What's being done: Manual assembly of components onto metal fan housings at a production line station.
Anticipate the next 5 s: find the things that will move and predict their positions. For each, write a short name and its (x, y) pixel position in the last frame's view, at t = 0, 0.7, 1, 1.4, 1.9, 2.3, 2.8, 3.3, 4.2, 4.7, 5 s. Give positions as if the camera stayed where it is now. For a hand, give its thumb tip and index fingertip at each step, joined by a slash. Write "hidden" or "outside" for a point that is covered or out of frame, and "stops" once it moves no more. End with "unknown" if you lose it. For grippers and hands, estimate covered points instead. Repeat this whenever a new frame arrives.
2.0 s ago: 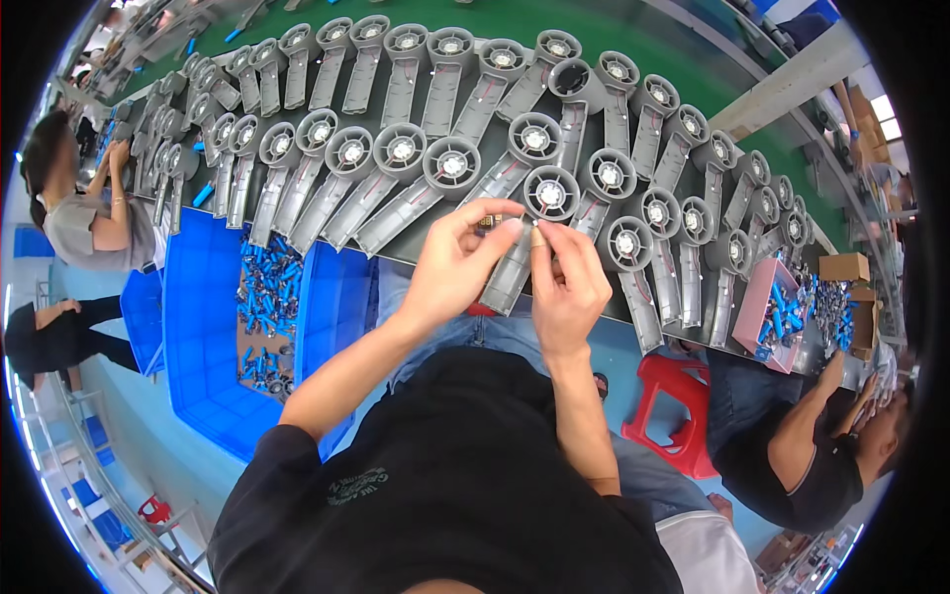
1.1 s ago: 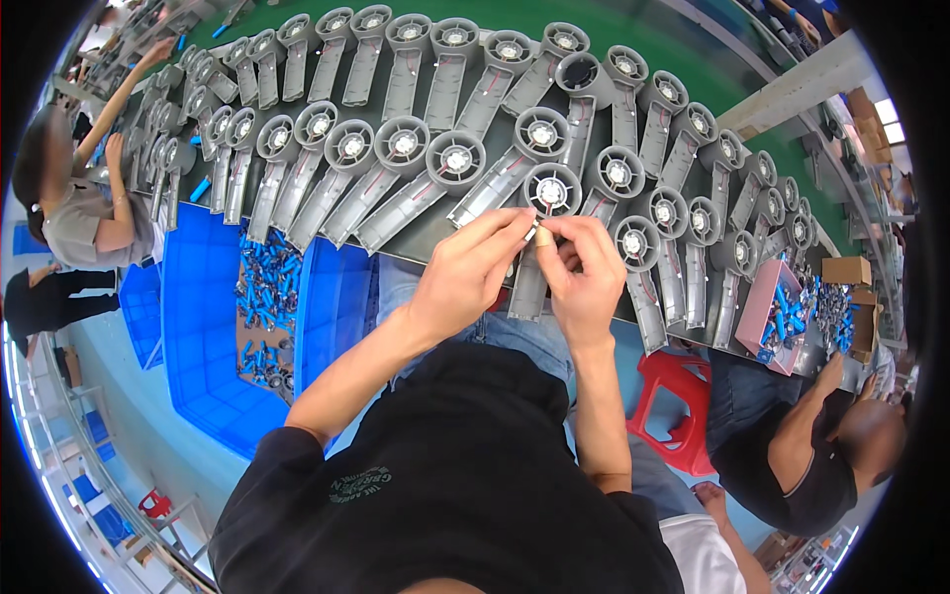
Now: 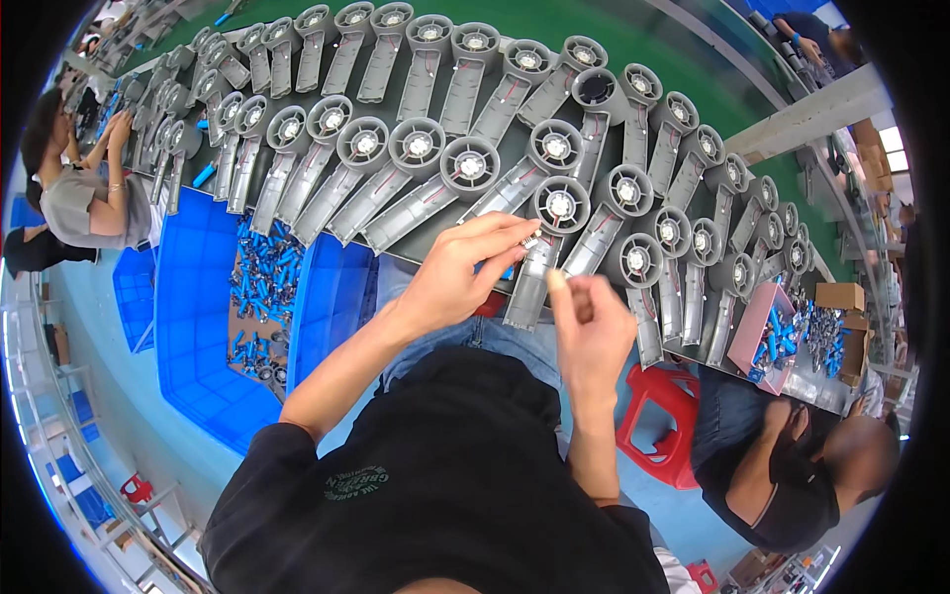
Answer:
grey fan housing with white hub: (546, 242) outside outside outside stops
grey fan housing with dark hub: hidden outside outside outside outside (603, 86) (604, 280) (550, 287) (545, 242) stops
grey fan housing: hidden outside outside outside outside (143, 82) (142, 193) hidden hidden hidden hidden
blue battery with circuit board: (514, 261) outside outside outside stops
blue battery with circuit board: hidden hidden hidden hidden hidden hidden hidden hidden hidden (781, 360) (617, 299)
left hand: (516, 254)/(540, 224) outside outside outside (259, 12)/(260, 19) (127, 131)/(135, 118) (134, 231)/(137, 223) (134, 195)/(138, 191) (494, 296)/(511, 288) (556, 302)/(584, 294) (586, 319)/(617, 272)
right hand: (556, 281)/(566, 284) (630, 46)/(638, 68) (586, 28)/(596, 46) outside outside (627, 154)/(628, 159) (608, 337)/(611, 328) (547, 348)/(551, 352) (749, 378)/(764, 383) (767, 374)/(787, 365) (595, 321)/(631, 306)

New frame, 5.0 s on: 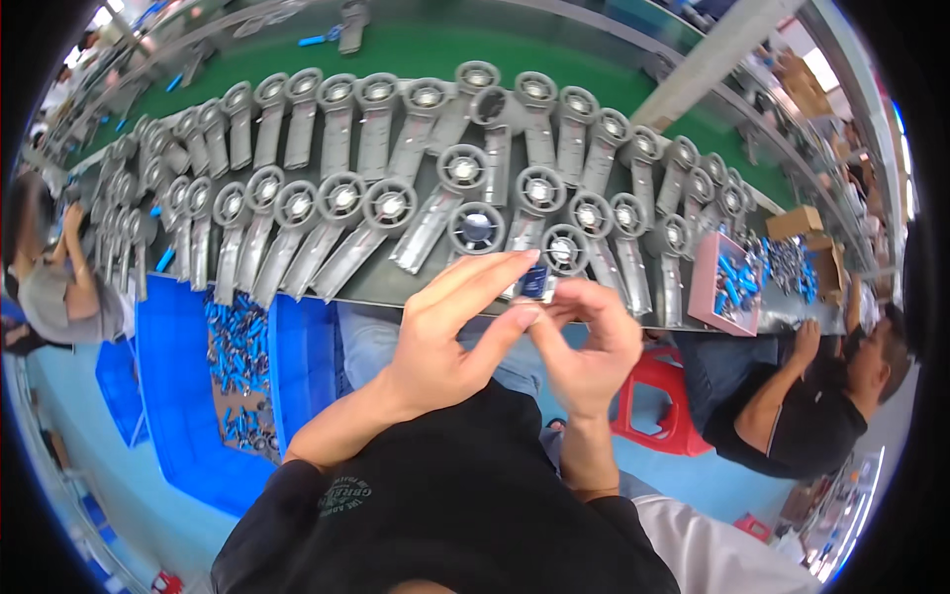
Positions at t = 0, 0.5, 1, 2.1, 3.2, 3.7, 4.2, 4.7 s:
blue battery with circuit board: (534, 284) (393, 295) (451, 284) (432, 278) (431, 293) (433, 290) (431, 298) (433, 302)
left hand: (509, 308)/(524, 259) (395, 296)/(402, 254) (447, 295)/(447, 286) (420, 289)/(431, 255) (427, 294)/(437, 260) (425, 295)/(441, 264) stops
right hand: (523, 310)/(552, 287) (508, 285)/(500, 279) (467, 290)/(457, 275) (452, 282)/(451, 268) (454, 281)/(454, 270) stops

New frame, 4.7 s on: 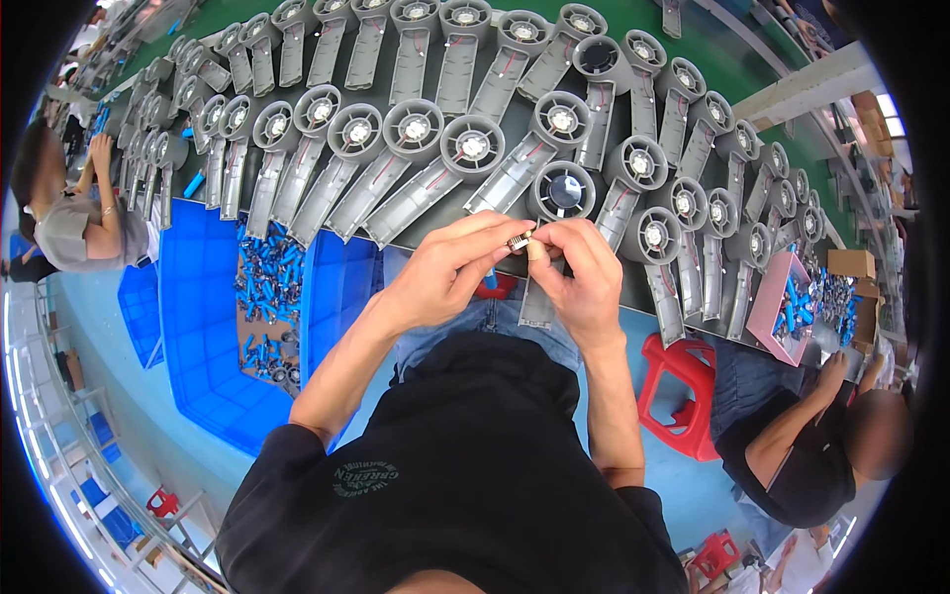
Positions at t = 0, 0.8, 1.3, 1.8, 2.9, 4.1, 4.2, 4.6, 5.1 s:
grey fan housing with dark hub: (557, 220) (524, 7) outside outside stops
grey fan housing with white hub: (671, 15) (671, 15) (671, 15) (625, 3) (554, 221) (574, 227) stops
blue battery with circuit board: (505, 261) outside outside outside stops
blue battery with circuit board: hidden hidden hidden hidden (841, 300) (439, 252) (439, 252) (515, 233) (533, 265)
left hand: (500, 251)/(528, 223) outside outside outside (565, 218)/(583, 171) (535, 253)/(538, 242) (537, 246)/(541, 234) (511, 242)/(526, 209) (535, 254)/(546, 219)
right hand: (532, 241)/(542, 235) (602, 122)/(608, 152) outside (768, 219)/(760, 224) (852, 308)/(859, 299) (565, 254)/(566, 235) (559, 246)/(556, 226) stops

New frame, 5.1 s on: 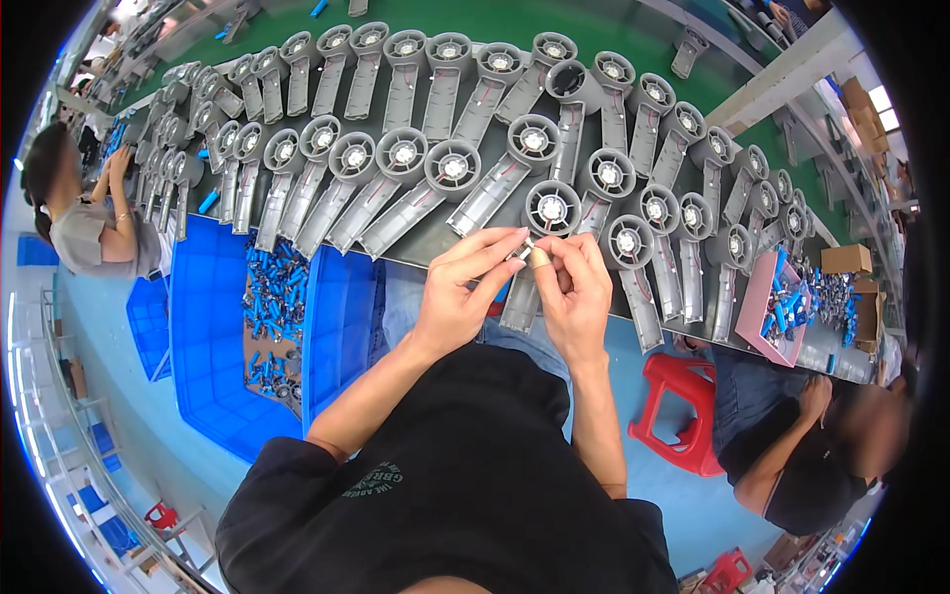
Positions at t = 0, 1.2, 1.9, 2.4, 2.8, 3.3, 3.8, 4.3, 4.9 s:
grey fan housing with white hub: (540, 238) (540, 238) outside outside outside outside outside outside hidden
grey fan housing with white hub: (689, 52) (689, 52) (689, 52) (689, 52) (623, 5) (714, 42) (543, 256) (544, 245) (544, 245)
blue battery with circuit board: (511, 275) (511, 272) outside outside (421, 4) (421, 4) (421, 4) (421, 4) hidden
blue battery with circuit board: hidden hidden hidden hidden hidden (776, 305) (790, 293) (555, 273) (425, 282)
left hand: (514, 266)/(523, 233) (512, 256)/(529, 231) outside outside (616, 22)/(613, 2) (592, 9)/outside (531, 245)/(530, 185) (539, 293)/(560, 248) (516, 279)/(527, 266)
right hand: (536, 255)/(539, 243) (536, 259)/(543, 251) (556, 40)/(573, 70) (555, 26)/(572, 43) (788, 236)/(780, 245) (776, 300)/(787, 297) (821, 283)/(817, 272) (571, 233)/(552, 223) (560, 275)/(560, 260)

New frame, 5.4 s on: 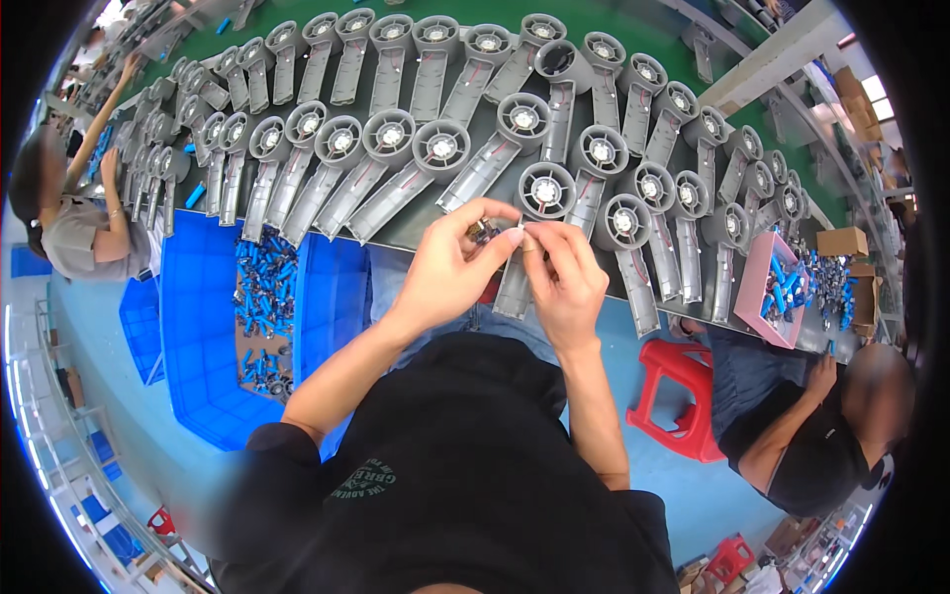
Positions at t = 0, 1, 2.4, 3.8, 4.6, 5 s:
grey fan housing with white hub: hidden (637, 10) (637, 10) (637, 10) (581, 18) (530, 244)
blue battery with circuit board: (487, 233) (492, 265) (489, 271) hidden hidden outside
left hand: (506, 241)/(510, 225) (491, 255)/(515, 221) (493, 248)/(519, 221) outside (602, 18)/outside (550, 230)/(560, 170)
right hand: (527, 239)/(531, 226) (522, 237)/(531, 228) (522, 238)/(530, 226) outside/(569, 13) (800, 266)/(809, 264) (798, 271)/(810, 266)

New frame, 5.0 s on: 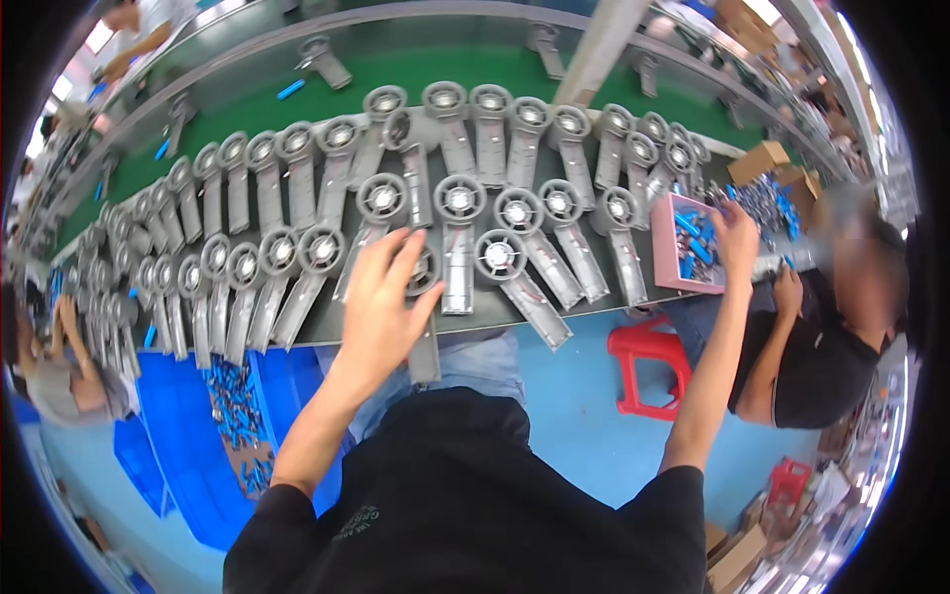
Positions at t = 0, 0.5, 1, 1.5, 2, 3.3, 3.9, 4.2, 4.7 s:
grey fan housing with white hub: (420, 304) (413, 290) (419, 281) stops
blue battery with circuit board: (712, 220) (726, 210) (442, 294) (331, 338) (330, 326) (396, 308) (398, 339) stops
left hand: (435, 286)/(421, 232) (426, 265)/(411, 221) (442, 297)/(436, 246) (413, 328)/(412, 315) (402, 317)/(399, 302) (395, 321)/(394, 286) (392, 331)/(395, 294) (388, 325)/(393, 291) (387, 322)/(393, 290)
right hand: (714, 212)/(726, 201) (760, 194)/(747, 175) (462, 264)/(441, 254) (458, 300)/(453, 289) (422, 305)/(409, 291) (410, 303)/(409, 294) stops

